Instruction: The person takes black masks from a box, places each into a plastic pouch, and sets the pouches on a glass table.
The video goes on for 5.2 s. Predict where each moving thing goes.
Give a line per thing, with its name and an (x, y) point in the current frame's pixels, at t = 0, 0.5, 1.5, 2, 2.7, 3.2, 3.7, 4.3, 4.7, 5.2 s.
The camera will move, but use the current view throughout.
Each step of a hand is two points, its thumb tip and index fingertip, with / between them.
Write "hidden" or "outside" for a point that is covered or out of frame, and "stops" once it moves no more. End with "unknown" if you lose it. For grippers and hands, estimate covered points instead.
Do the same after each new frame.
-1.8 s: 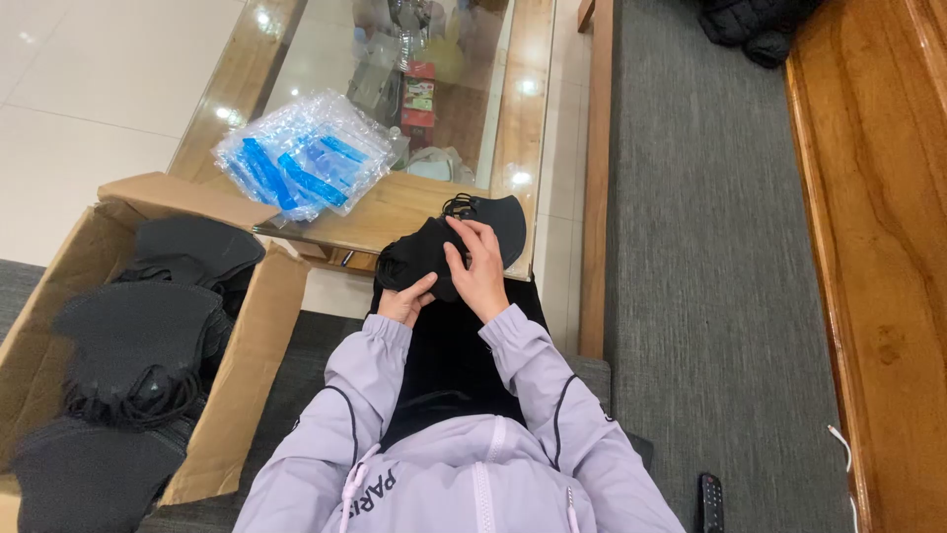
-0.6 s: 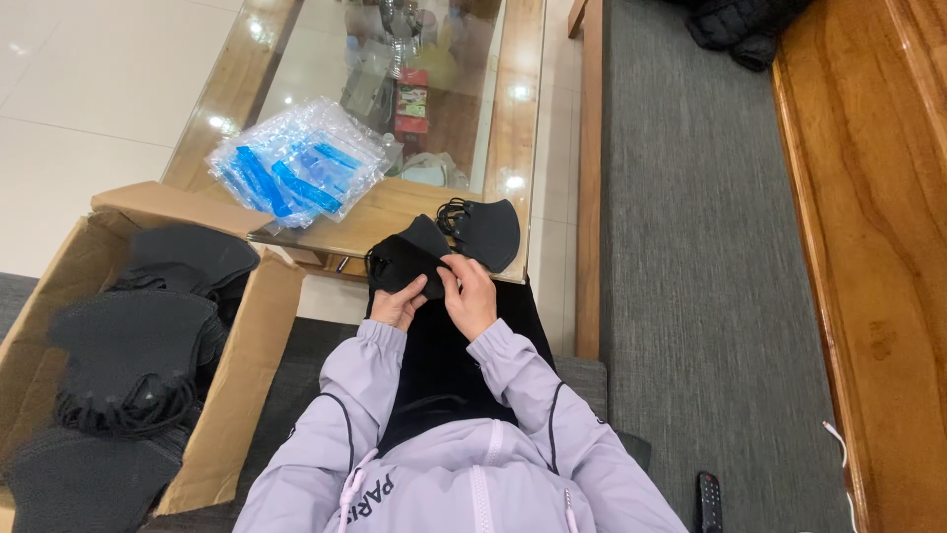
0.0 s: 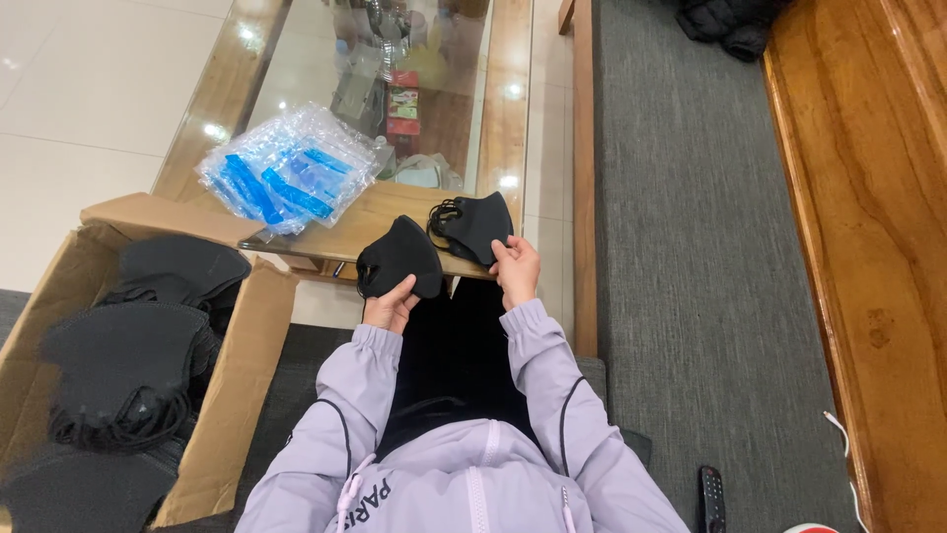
right hand: (495, 242)/(498, 239) (490, 242)/(510, 218) unknown

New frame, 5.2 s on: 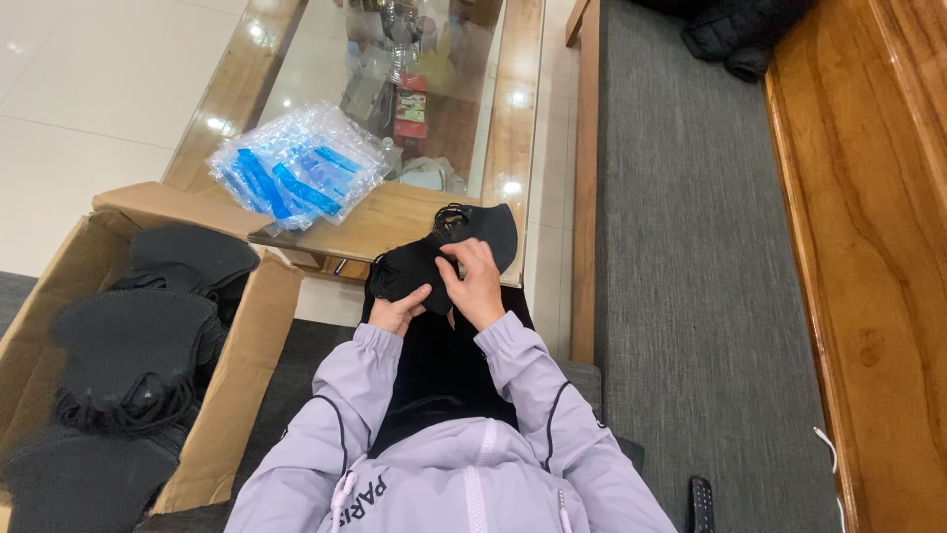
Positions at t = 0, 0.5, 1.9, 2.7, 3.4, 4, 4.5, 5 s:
stack of black masks: (410, 275) (416, 257) (405, 267) (411, 268) (407, 282) (413, 262) (404, 263) (405, 264)
black face mask: (413, 271) (422, 276) (493, 228) (493, 228) (493, 228) (493, 228) (493, 228) hidden
black face mask: hidden hidden hidden hidden (410, 278) (406, 274) (466, 225) (486, 232)
right hand: (438, 259)/(441, 250) (443, 269)/(439, 260) (469, 253)/(470, 226) (447, 252)/(454, 219) (430, 252)/(426, 248) (433, 278)/(430, 266) (478, 245)/(483, 242) (502, 246)/(516, 237)

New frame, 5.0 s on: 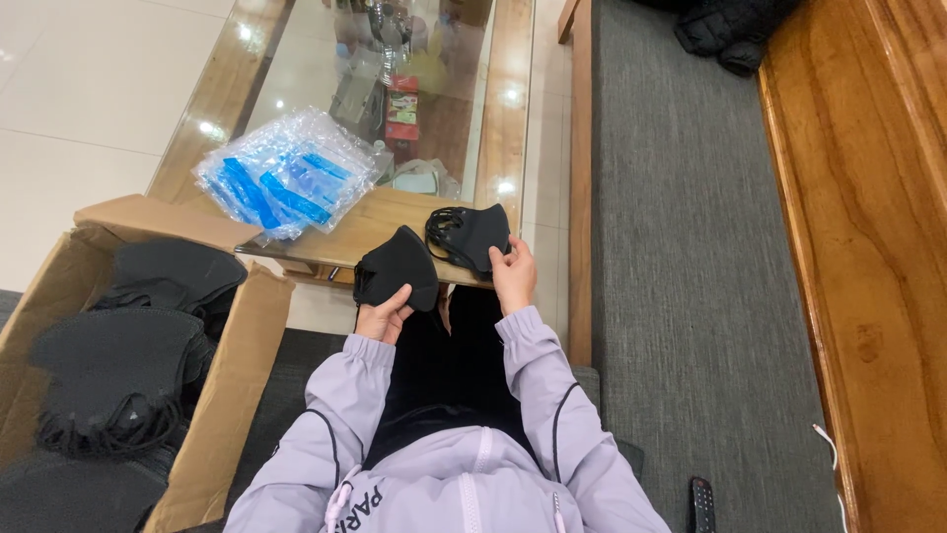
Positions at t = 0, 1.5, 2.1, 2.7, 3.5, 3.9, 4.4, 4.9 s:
black face mask: hidden hidden hidden (404, 284) (393, 281) (459, 228) (477, 235) (475, 235)
left hand: (410, 287)/(394, 266) (413, 287)/(400, 268) (426, 294)/(410, 273) (431, 297)/(414, 275) (415, 287)/(403, 275) (407, 284)/(397, 273) stops
right hand: (495, 248)/(509, 238) (423, 266)/(439, 229) (428, 269)/(435, 230) (425, 256)/(432, 256) (424, 286)/(421, 275) (473, 253)/(475, 252) (493, 252)/(492, 250) (493, 250)/(494, 254)

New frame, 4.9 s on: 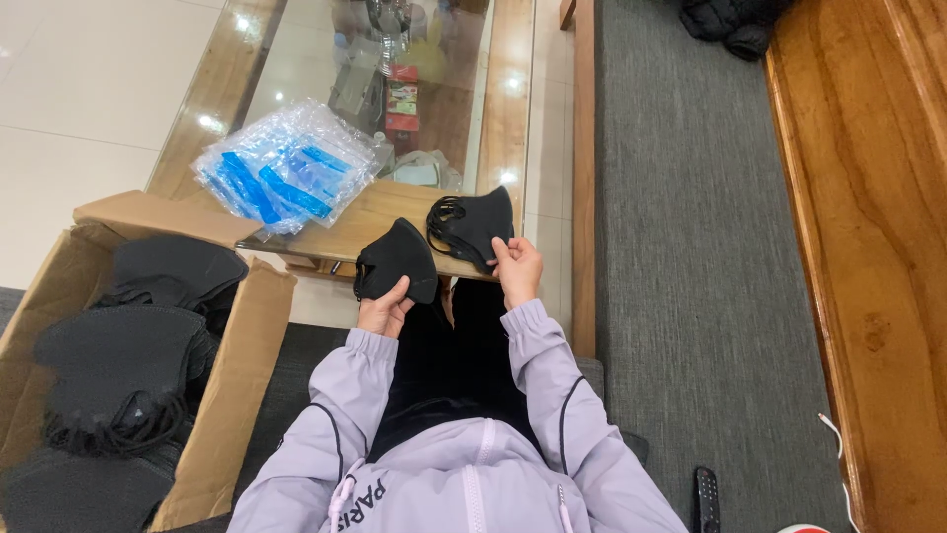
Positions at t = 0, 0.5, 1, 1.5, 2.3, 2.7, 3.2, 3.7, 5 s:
stack of black masks: (397, 262) (398, 261) (399, 263) (402, 265) (408, 277) (407, 282) (405, 268) (407, 260) (404, 269)
black face mask: hidden hidden hidden hidden hidden (409, 278) (403, 276) (401, 272) (479, 231)
left hand: (408, 277)/(394, 260) (408, 277)/(394, 258) (411, 280)/(396, 262) (414, 281)/(400, 261) (430, 291)/(415, 268) (433, 292)/(417, 269) (424, 282)/(412, 267) (421, 283)/(409, 268) (414, 285)/(403, 269)
right hand: (495, 241)/(496, 245) (494, 244)/(507, 244) (480, 248)/(482, 226) (461, 248)/(467, 220) (435, 257)/(433, 226) (433, 255)/(433, 252) (431, 278)/(428, 261) (433, 278)/(436, 274) (503, 247)/(515, 237)

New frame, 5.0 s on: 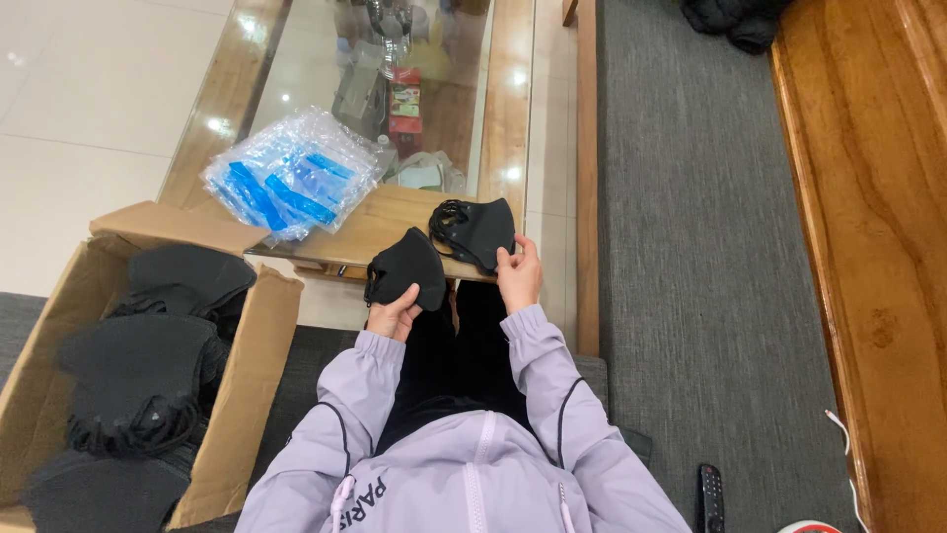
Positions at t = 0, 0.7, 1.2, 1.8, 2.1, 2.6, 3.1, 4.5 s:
stack of black masks: (407, 271) (413, 285) (418, 289) (425, 310) (426, 306) (416, 288) stops
black face mask: hidden hidden hidden (426, 306) (428, 304) (411, 298) (475, 232) (470, 237)
left hand: (417, 287)/(406, 271) (428, 299)/(418, 284) (428, 301)/(432, 295) (451, 318)/(435, 309) (450, 313)/(431, 304) (435, 307)/(419, 295) (426, 314)/(415, 298) (426, 305)/(413, 286)
right hand: (504, 248)/(516, 237) (461, 247)/(463, 221) (461, 237)/(464, 209) (451, 277)/(452, 271) (448, 288)/(453, 265) (446, 304)/(447, 292) (490, 249)/(496, 241) (485, 254)/(495, 236)

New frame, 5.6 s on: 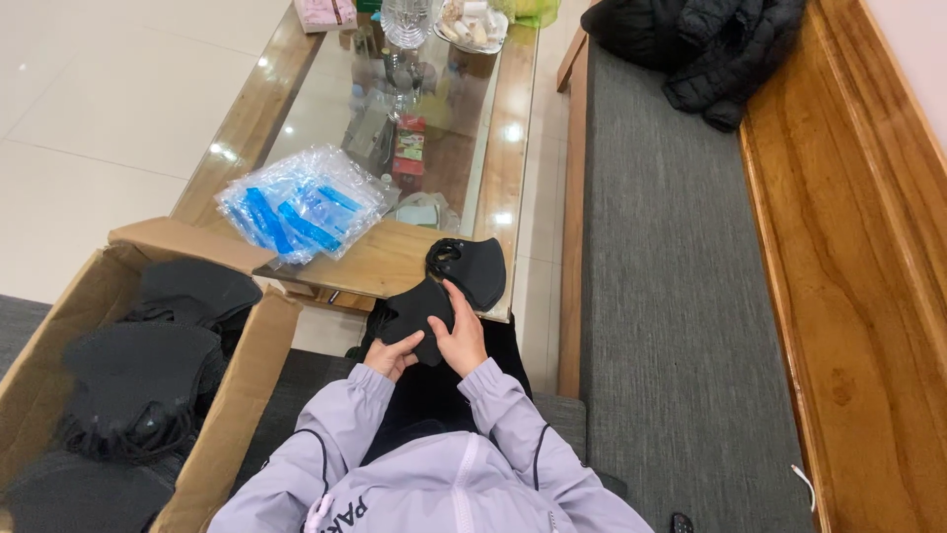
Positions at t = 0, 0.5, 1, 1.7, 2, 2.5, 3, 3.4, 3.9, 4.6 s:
black face mask: hidden hidden hidden (406, 317) (403, 317) (466, 257) (475, 265) stops
right hand: (430, 318)/(444, 275) (434, 317)/(445, 277) (434, 307)/(445, 268) (432, 309)/(433, 299) (434, 317)/(435, 309) (482, 276)/(485, 269) (493, 278)/(502, 270) (469, 275)/(481, 245) (460, 279)/(463, 254) (432, 290)/(436, 259)

